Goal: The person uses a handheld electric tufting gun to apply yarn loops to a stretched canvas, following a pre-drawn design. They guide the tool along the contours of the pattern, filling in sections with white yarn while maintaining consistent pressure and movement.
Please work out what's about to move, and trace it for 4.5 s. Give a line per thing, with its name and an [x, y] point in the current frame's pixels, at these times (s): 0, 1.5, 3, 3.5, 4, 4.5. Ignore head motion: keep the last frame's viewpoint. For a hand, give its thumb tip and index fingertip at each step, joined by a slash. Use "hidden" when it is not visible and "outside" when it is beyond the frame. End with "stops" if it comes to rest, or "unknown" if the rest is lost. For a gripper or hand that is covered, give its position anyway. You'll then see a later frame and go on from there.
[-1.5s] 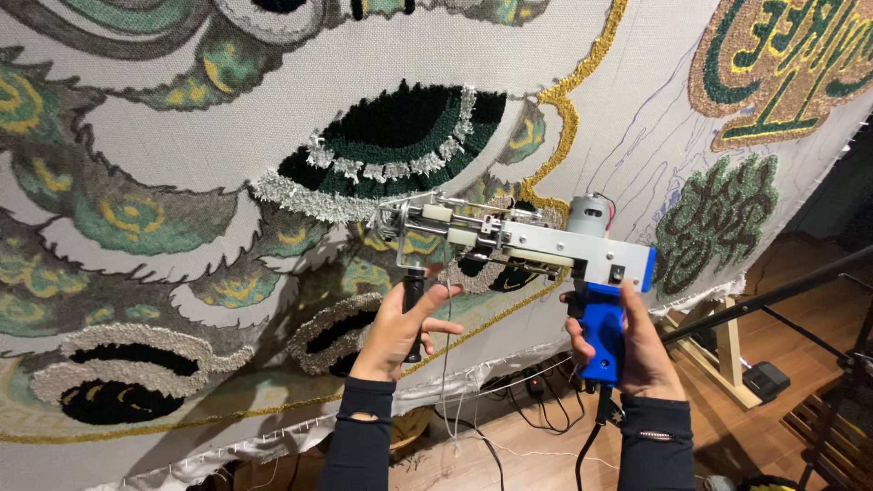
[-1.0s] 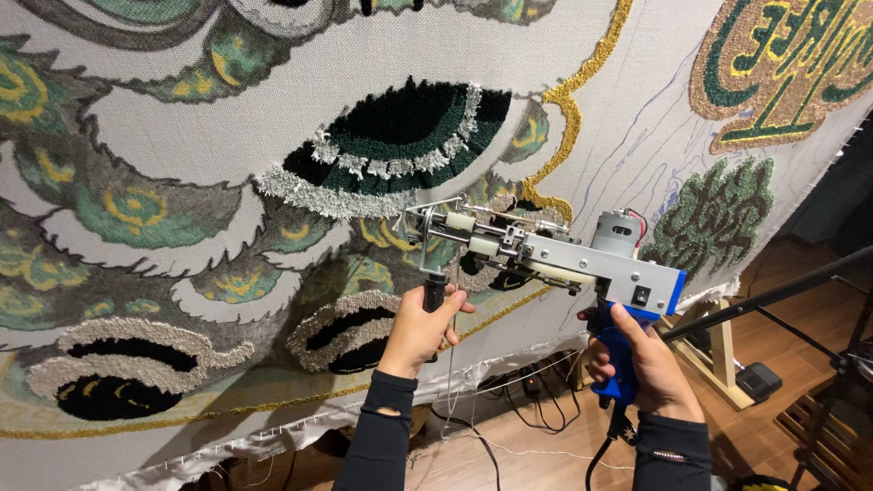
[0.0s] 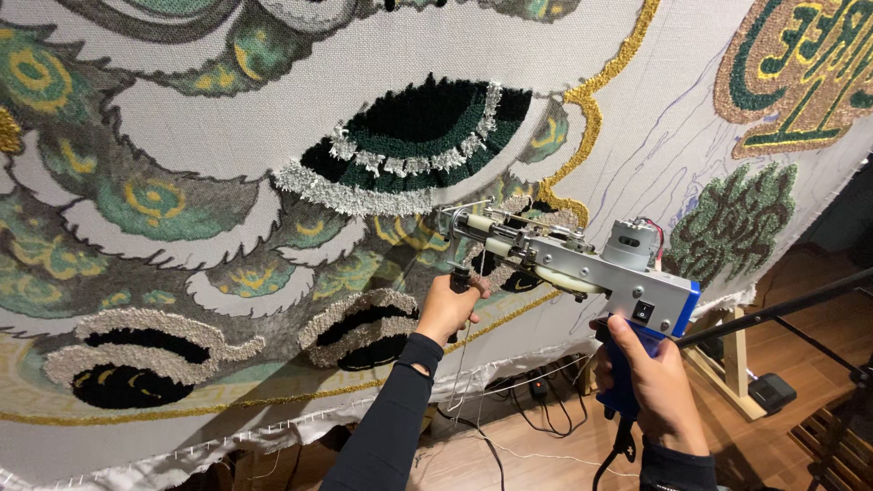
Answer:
blue and silver tufting gun: [593, 270] [535, 257] [536, 242] [554, 247] [607, 265] [587, 272]
white yarn strand: [464, 348] [443, 321] [425, 313] [442, 323] [473, 333] [473, 344]
left hand: [479, 287]/[485, 289] [449, 246]/[445, 255] [440, 227]/[426, 250] [463, 238]/[454, 226] [498, 259]/[500, 266] [480, 279]/[486, 283]
right hand: [614, 320]/[610, 333] [534, 301]/[536, 306] [525, 284]/[520, 300] [557, 293]/[554, 304] [634, 321]/[614, 337] [607, 322]/[599, 340]

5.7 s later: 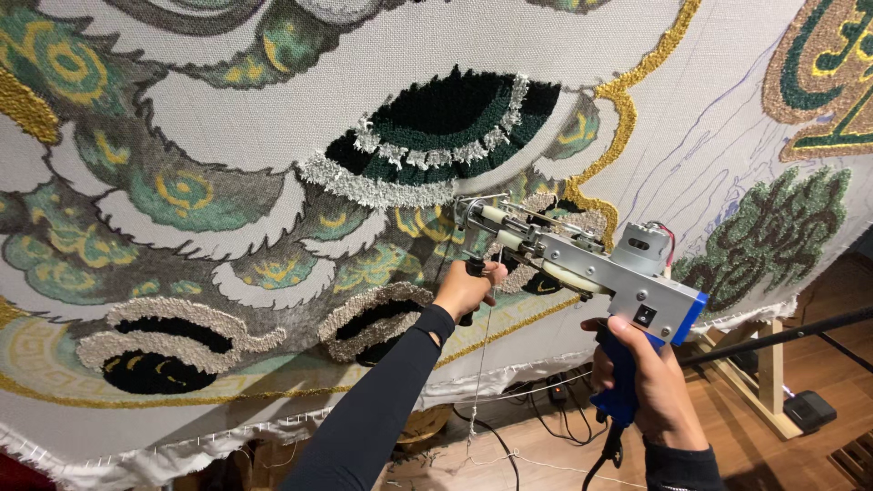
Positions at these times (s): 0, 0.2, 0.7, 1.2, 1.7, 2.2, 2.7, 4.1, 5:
blue and silver tufting gun: [600, 271] [582, 264] [561, 251] [567, 241] [593, 253] [630, 270] [650, 280] [613, 275] [564, 245]
white yarn strand: [483, 344] [476, 338] [463, 327] [488, 317] [504, 315] [505, 342] [510, 346] [494, 349] [478, 321]
left hand: [504, 271]/[502, 271] [496, 260]/[493, 260] [476, 243]/[477, 245] [480, 229]/[480, 232] [498, 242]/[492, 227] [519, 258]/[505, 234] [530, 265]/[531, 257] [516, 281]/[515, 279] [479, 230]/[472, 242]
right hand: [615, 322]/[592, 332] [591, 312]/[586, 322] [555, 296]/[551, 313] [564, 284]/[554, 304] [597, 303]/[583, 315] [651, 329]/[636, 347] [676, 340]/[645, 348] [631, 327]/[595, 334] [559, 293]/[557, 308]

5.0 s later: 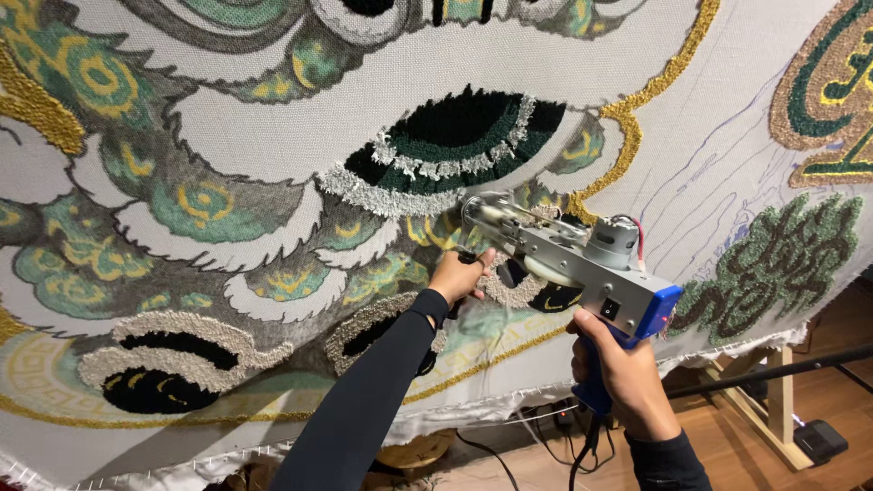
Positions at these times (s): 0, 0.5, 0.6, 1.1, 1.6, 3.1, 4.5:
blue and silver tufting gun: [580, 267] [590, 260] [590, 261] [610, 274] [666, 291] [663, 288] [694, 271]
white yarn strand: [491, 341] [505, 326] [512, 326] [536, 343] [558, 359] [540, 385] [579, 361]
left hand: [493, 250]/[485, 262] [497, 241]/[489, 252] [498, 242]/[494, 245] [516, 261]/[516, 252] [550, 275]/[556, 280] [516, 283]/[523, 293] [529, 284]/[538, 281]
right hand: [580, 315]/[577, 329] [592, 306]/[581, 322] [593, 308]/[579, 321] [621, 328]/[618, 337] [691, 351]/[676, 366] [864, 369]/[700, 318] [607, 402]/[607, 428]

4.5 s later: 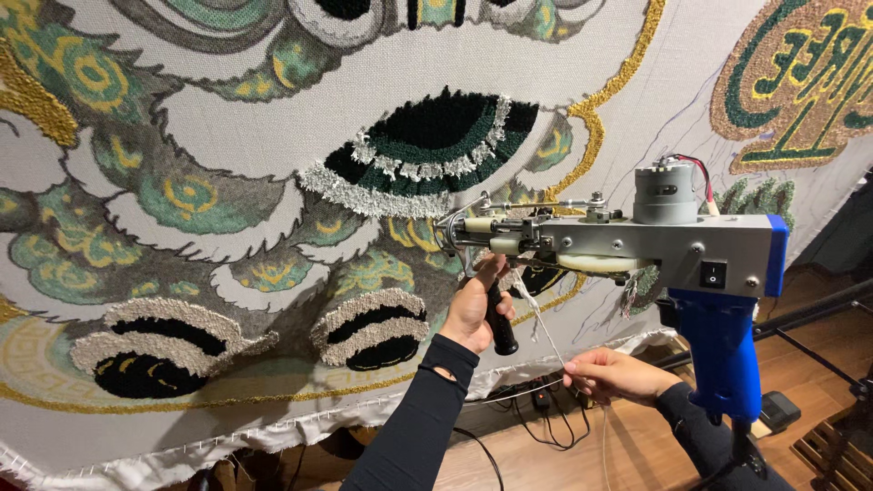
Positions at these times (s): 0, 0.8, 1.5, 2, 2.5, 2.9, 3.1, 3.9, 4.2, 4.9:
blue and silver tufting gun: [634, 241] [621, 233] [546, 220] [494, 214] [605, 212] [600, 235] [605, 259] [606, 286] [596, 282] [587, 277]
white yarn strand: [543, 327] [538, 326] [558, 311] [540, 317] [467, 252] [438, 371] [462, 366] [469, 350] [477, 353] [465, 351]
left hand: [496, 257]/[506, 257] [488, 260]/[494, 262] [429, 251]/[435, 256] [378, 243]/[386, 242] [448, 214]/[451, 217] [456, 257]/[469, 234] [478, 258]/[484, 255] [488, 293]/[475, 284] [480, 291]/[469, 289] [474, 286]/[464, 289]
right hand: [570, 366]/[570, 389] [571, 370]/[578, 393] [728, 360]/[719, 371] [788, 333]/[802, 340] [617, 202]/[564, 208] [653, 262]/[610, 277] [647, 289]/[607, 300] [623, 324]/[621, 327] [609, 316]/[608, 320] [598, 310]/[597, 311]

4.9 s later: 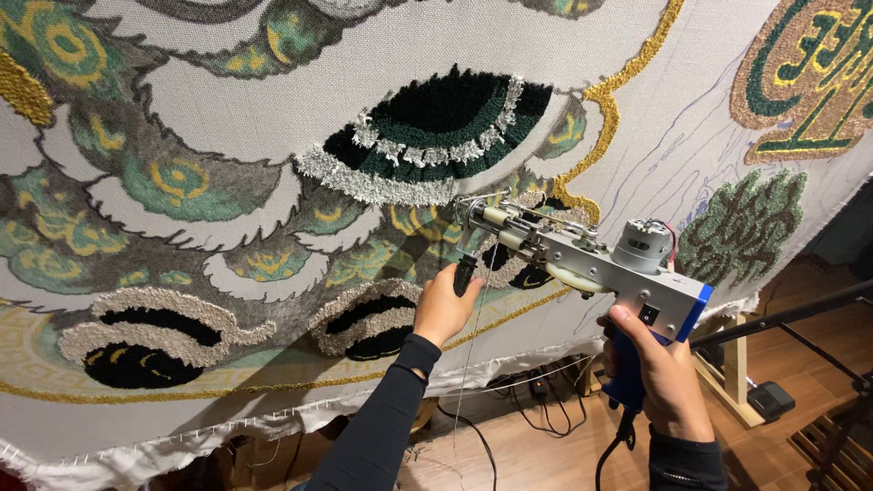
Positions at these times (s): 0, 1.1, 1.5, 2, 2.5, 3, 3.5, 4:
blue and silver tufting gun: [604, 273] [550, 237] [552, 233] [559, 232] [562, 233] [601, 245] [636, 260] [620, 272]
white yarn strand: [469, 348] [450, 317] [445, 313] [449, 311] [471, 304] [506, 325] [513, 331] [504, 343]
left hand: [480, 279]/[468, 282] [444, 243]/[437, 233] [444, 238]/[435, 234] [446, 231]/[436, 230] [449, 232]/[441, 232] [504, 242]/[498, 224] [524, 255]/[525, 258] [515, 275]/[519, 275]
right hand: [619, 311]/[616, 311] [544, 283]/[548, 291] [543, 278]/[548, 284] [549, 274]/[553, 282] [553, 276]/[558, 287] [609, 295]/[591, 300] [657, 311]/[620, 309] [635, 321]/[619, 330]

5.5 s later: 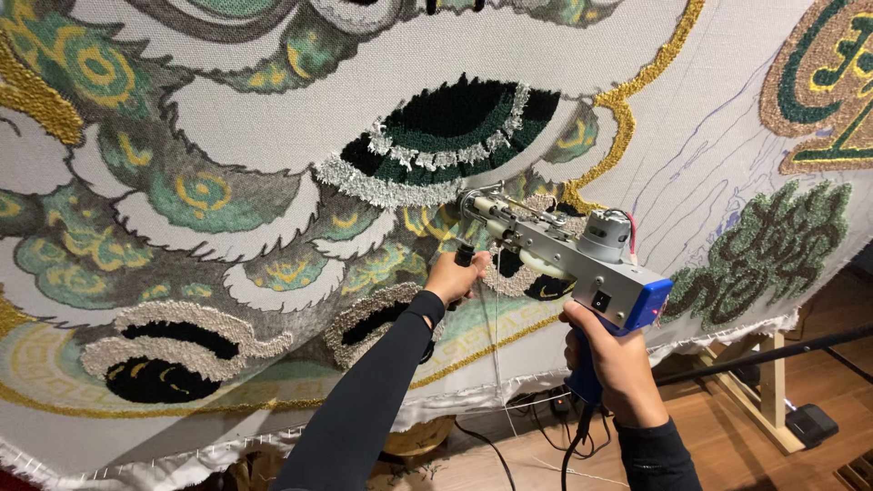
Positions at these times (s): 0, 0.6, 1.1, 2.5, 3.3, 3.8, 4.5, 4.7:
blue and silver tufting gun: [573, 261] [582, 249] [620, 267] [632, 290] [591, 270] [581, 259] [611, 267] [638, 273]
white yarn strand: [491, 334] [505, 329] [541, 336] [531, 359] [519, 336] [519, 329] [556, 335] [554, 346]
left hand: [486, 256]/[485, 260] [488, 240]/[489, 239] [522, 260]/[515, 246] [533, 288]/[533, 291] [513, 266]/[515, 262] [503, 250]/[505, 246] [523, 254]/[510, 238] [538, 266]/[533, 254]
right hand: [571, 308]/[570, 319] [577, 293]/[577, 308] [629, 317]/[616, 326] [645, 343]/[622, 345] [592, 321]/[597, 322] [581, 304]/[579, 315] [618, 316]/[615, 327] [655, 328]/[630, 328]

